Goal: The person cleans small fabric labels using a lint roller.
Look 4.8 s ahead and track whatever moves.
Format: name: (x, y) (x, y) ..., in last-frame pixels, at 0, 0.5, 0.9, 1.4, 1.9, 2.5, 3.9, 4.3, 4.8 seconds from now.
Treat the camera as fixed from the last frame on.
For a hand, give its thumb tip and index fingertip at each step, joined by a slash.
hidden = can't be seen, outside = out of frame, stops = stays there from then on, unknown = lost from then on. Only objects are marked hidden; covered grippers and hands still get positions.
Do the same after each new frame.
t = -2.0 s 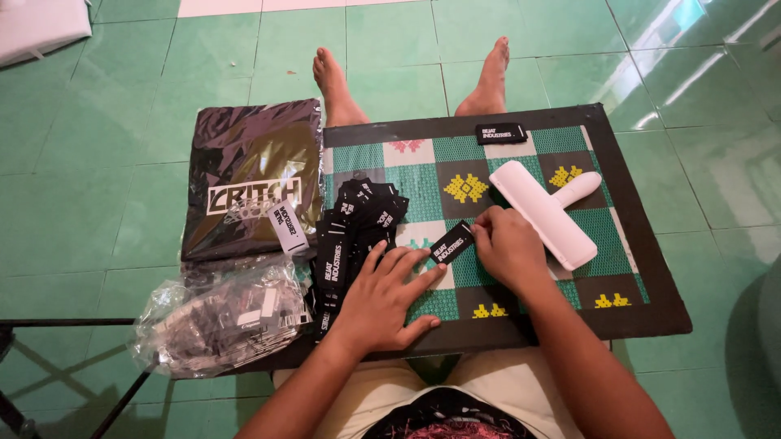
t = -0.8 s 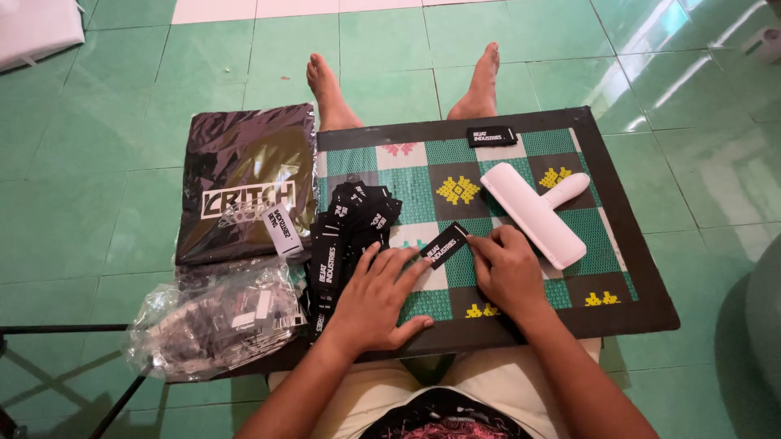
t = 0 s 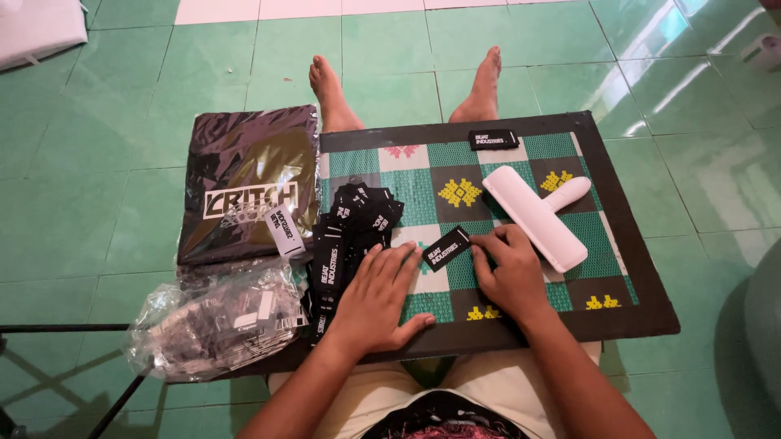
black fabric label with white lettering: (445, 248) (432, 252) (431, 244) (434, 255) (430, 259) (428, 261) (417, 242) (423, 246) (428, 248)
left hand: (439, 321)/(420, 252) (411, 284)/(400, 257) (419, 273)/(403, 245) (420, 256)/(403, 248) (417, 257)/(405, 254) (414, 256)/(404, 259) (395, 255)/(401, 237) (400, 250)/(404, 244) (405, 249)/(407, 245)
right hand: (476, 245)/(472, 237) (431, 255)/(422, 244) (438, 239)/(440, 234) (439, 242)/(434, 235) (431, 252)/(429, 238) (430, 252)/(427, 245) (440, 258)/(436, 249) (440, 263)/(441, 248) (442, 259)/(444, 250)

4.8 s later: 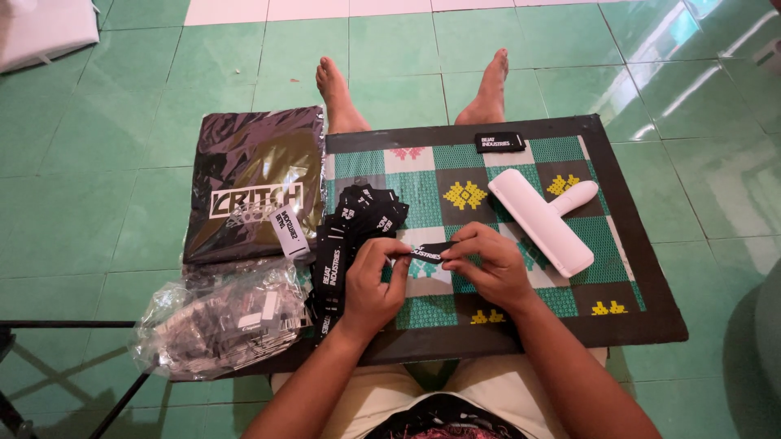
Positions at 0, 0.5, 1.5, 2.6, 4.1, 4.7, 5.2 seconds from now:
black fabric label with white lettering: (430, 252) (429, 245) (430, 256) (437, 260) (497, 141) stops
left hand: (407, 254)/(409, 250) (398, 266)/(405, 254) (400, 251)/(385, 233) (413, 255)/(414, 247) (479, 147)/(478, 128) (482, 160)/(476, 132) (482, 157)/(474, 129)
right hand: (444, 264)/(446, 255) (453, 257)/(451, 244) (455, 260)/(455, 247) (471, 259)/(466, 247) (522, 151)/(522, 129) (519, 158)/(513, 131) (518, 159)/(514, 125)

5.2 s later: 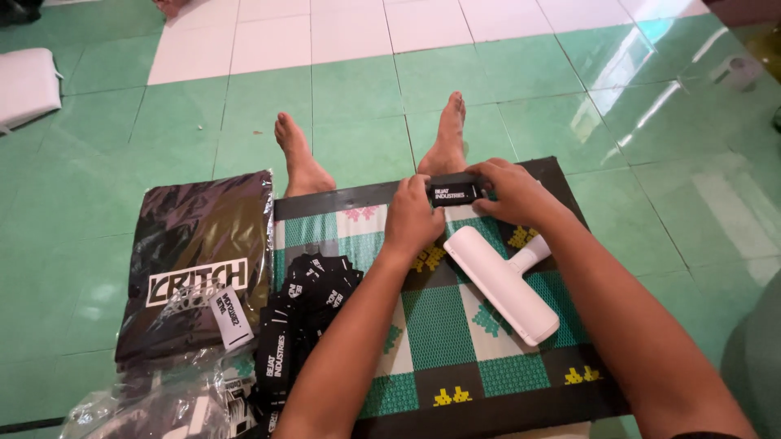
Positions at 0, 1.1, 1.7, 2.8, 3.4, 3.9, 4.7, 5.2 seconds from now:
black fabric label with white lettering: (252, 368) (252, 368) (279, 347) (284, 331) (385, 313) (431, 342) (423, 324) (423, 324)
left hand: (439, 210)/(427, 181) (309, 406)/(309, 397) (330, 415)/(328, 407) (332, 401)/(327, 397) (338, 394)/(332, 375) (417, 386)/(412, 346) (414, 378)/(414, 334) (416, 385)/(419, 339)
right hand: (475, 209)/(468, 174) (353, 346)/(327, 331) (295, 313)/(304, 296) (313, 285)/(313, 286) (418, 286)/(420, 281) (462, 317)/(468, 312) (529, 286)/(513, 242) (493, 285)/(489, 233)

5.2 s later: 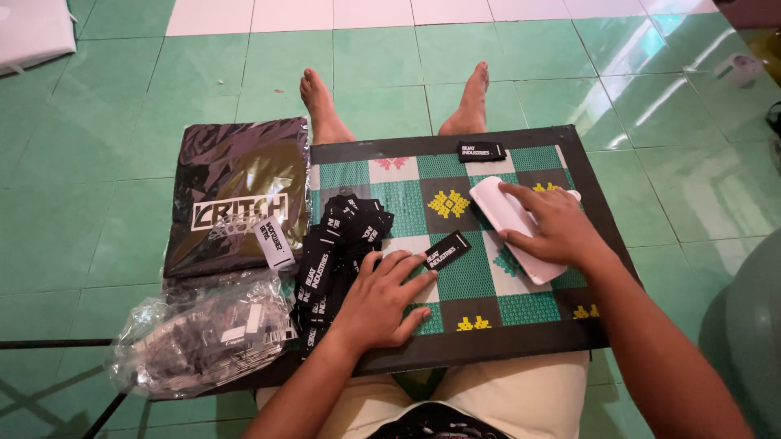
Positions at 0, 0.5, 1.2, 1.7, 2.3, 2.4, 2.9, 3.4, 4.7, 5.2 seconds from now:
white lint roller: (522, 228) (476, 261) (481, 258) (498, 244) (482, 257) (483, 255) (505, 238) (481, 262) (489, 255) (505, 241)
right hand: (502, 233)/(501, 187) (460, 270)/(445, 223) (462, 271)/(443, 232) (480, 255)/(464, 215) (467, 268)/(446, 232) (468, 267)/(448, 229) (490, 248)/(474, 206) (466, 272)/(452, 226) (473, 264)/(454, 226) (486, 248)/(475, 212)

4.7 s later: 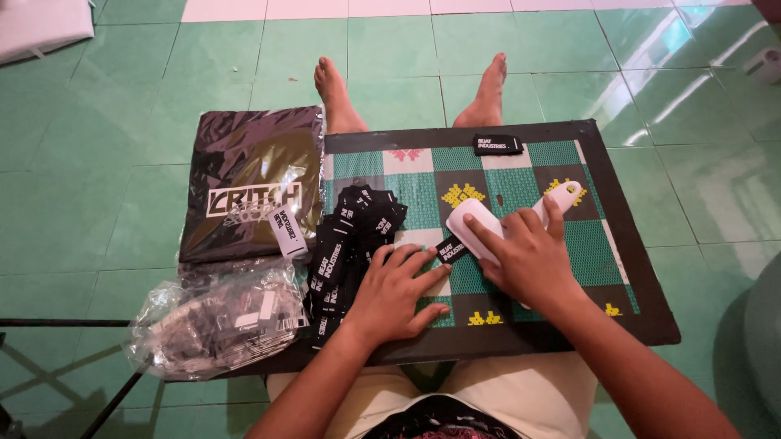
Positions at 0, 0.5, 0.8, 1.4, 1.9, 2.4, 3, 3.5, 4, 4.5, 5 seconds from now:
white lint roller: (504, 250) (521, 236) (494, 259) (512, 243) (523, 238) (499, 253) (522, 236) (521, 237) (501, 248) (518, 239) (518, 242)
right hand: (487, 259)/(470, 220) (501, 243)/(491, 207) (480, 265)/(468, 224) (495, 253)/(480, 215) (505, 245)/(495, 205) (487, 262)/(471, 222) (505, 241)/(495, 202) (504, 243)/(492, 207) (485, 253)/(474, 214) (499, 246)/(488, 209) (500, 248)/(490, 208)

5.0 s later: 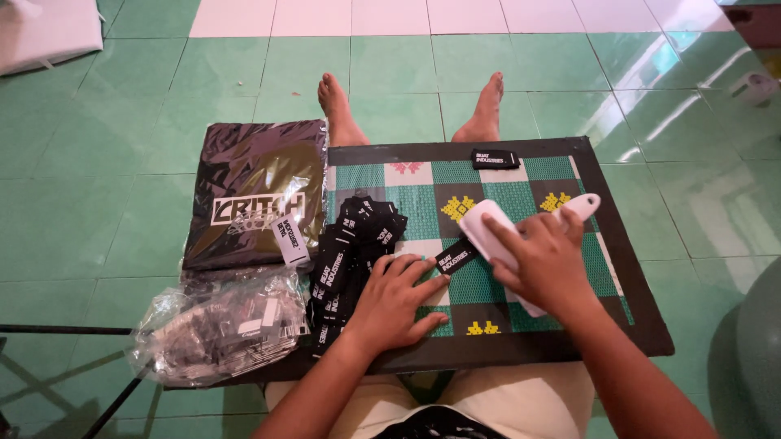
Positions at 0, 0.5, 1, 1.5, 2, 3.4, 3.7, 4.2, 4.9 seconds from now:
white lint roller: (515, 252) (521, 250) (493, 262) (508, 249) (517, 243) (495, 264) (503, 259) (513, 252) (493, 265)
right hand: (498, 258)/(488, 219) (505, 252)/(494, 215) (481, 267)/(465, 228) (493, 259)/(477, 220) (498, 250)/(484, 213) (478, 273)/(464, 238) (486, 266)/(472, 234) (495, 259)/(482, 228) (481, 273)/(464, 236)

